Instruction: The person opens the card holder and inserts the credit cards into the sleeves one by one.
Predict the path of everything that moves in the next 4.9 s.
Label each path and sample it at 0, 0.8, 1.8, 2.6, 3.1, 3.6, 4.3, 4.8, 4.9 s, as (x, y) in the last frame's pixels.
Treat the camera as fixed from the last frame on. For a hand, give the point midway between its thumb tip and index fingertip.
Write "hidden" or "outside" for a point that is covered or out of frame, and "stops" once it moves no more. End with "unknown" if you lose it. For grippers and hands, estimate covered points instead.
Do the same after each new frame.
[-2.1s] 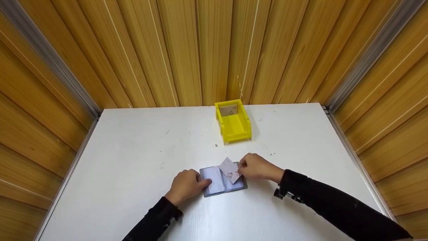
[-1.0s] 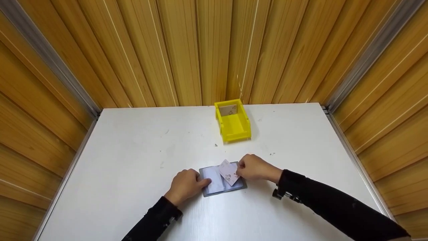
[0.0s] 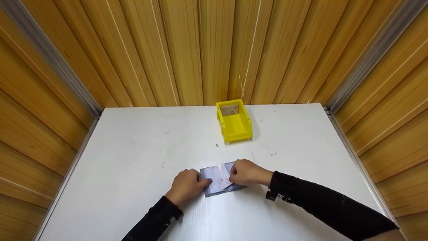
right hand: (236, 183) (233, 186) (229, 188) (229, 183) (239, 167) stops

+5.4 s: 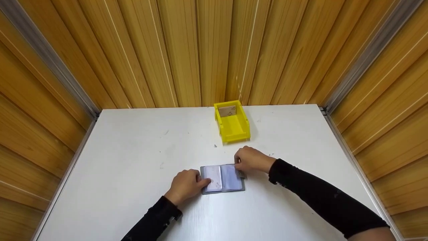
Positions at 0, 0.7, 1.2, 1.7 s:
right hand: (241, 170) (231, 165) (222, 166) (215, 171)

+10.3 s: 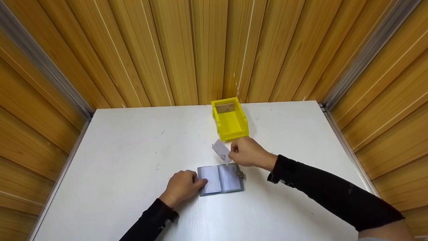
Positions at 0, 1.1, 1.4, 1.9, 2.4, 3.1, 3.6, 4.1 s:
pale patterned credit card: (223, 151) (227, 172) (226, 174) (221, 177) (219, 179) (213, 179) (209, 180) (208, 180)
right hand: (237, 159) (245, 176) (244, 179) (241, 185) (239, 187) (232, 188) (228, 190) (228, 189)

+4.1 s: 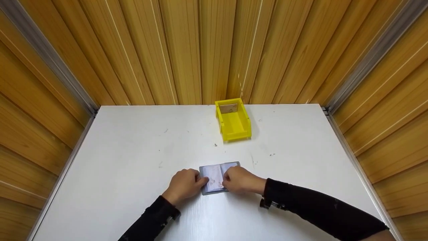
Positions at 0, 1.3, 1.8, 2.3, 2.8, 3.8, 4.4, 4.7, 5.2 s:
grey card holder with clear sleeves: (222, 177) (221, 178) (222, 178) (222, 178) (222, 177) (229, 176) (217, 180) (215, 181) (213, 179)
left hand: (205, 185) (206, 185) (205, 185) (204, 185) (200, 178) (204, 182) (204, 182) (201, 181) (197, 184)
right hand: (230, 188) (229, 177) (242, 170) (245, 177) (259, 173) (248, 165) (223, 172) (213, 176) (205, 185)

